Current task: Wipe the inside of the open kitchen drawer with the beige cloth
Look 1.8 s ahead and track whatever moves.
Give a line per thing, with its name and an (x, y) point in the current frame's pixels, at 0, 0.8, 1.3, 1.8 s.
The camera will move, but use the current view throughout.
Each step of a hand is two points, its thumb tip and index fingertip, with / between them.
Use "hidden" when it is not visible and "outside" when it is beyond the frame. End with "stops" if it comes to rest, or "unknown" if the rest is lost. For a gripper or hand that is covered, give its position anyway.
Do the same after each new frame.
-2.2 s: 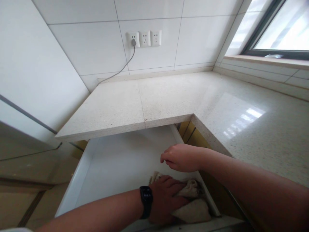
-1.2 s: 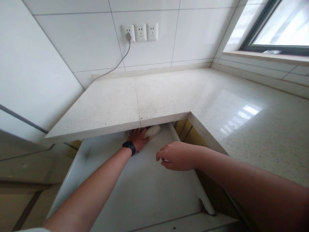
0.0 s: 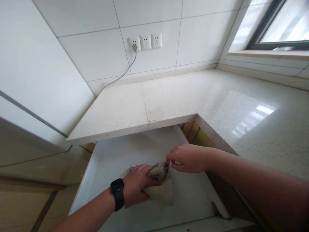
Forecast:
beige cloth: (155, 185) (166, 215) (166, 215) (150, 176)
left hand: (152, 200)/(162, 184) outside/(168, 217) outside/(163, 219) (145, 177)/(152, 170)

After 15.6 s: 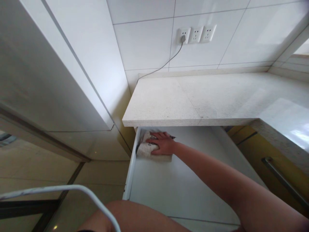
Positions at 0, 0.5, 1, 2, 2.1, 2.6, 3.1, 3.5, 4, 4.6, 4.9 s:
beige cloth: (152, 148) (167, 143) (178, 178) (186, 162) (182, 154) (197, 161) (210, 177) (210, 167) (214, 152) (211, 154) (198, 148)
right hand: (152, 155)/(147, 141) (165, 146)/(165, 134) (193, 186)/(176, 171) (239, 178)/(221, 171) (242, 179)/(223, 170) (238, 176)/(225, 170) (245, 178)/(231, 174) (249, 181)/(229, 172) (250, 182)/(232, 172) (251, 184)/(230, 171) (253, 185)/(229, 170)

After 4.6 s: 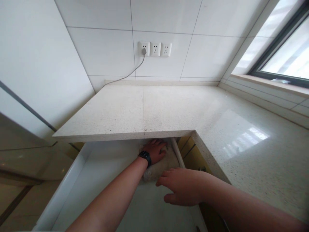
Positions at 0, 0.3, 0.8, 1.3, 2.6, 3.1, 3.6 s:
beige cloth: (158, 165) (148, 159) (142, 157) (146, 161) hidden (178, 220) (166, 158)
left hand: (165, 152)/(167, 144) (152, 144)/(153, 139) (144, 141)/(141, 139) (154, 150)/(146, 143) unknown
right hand: (166, 203)/(158, 187) (166, 204)/(157, 186) (167, 204)/(158, 186) (167, 203)/(159, 185) (161, 194)/(160, 189) (163, 198)/(160, 190) (164, 200)/(158, 186)

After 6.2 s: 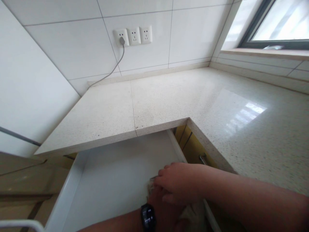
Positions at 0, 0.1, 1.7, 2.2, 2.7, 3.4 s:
beige cloth: (181, 209) (182, 211) (164, 176) (164, 176) (164, 176) (165, 149)
left hand: (186, 224)/(190, 193) (187, 231)/(191, 200) (174, 196)/(181, 169) (175, 196)/(182, 168) (176, 195)/(181, 168) (167, 151)/(168, 139)

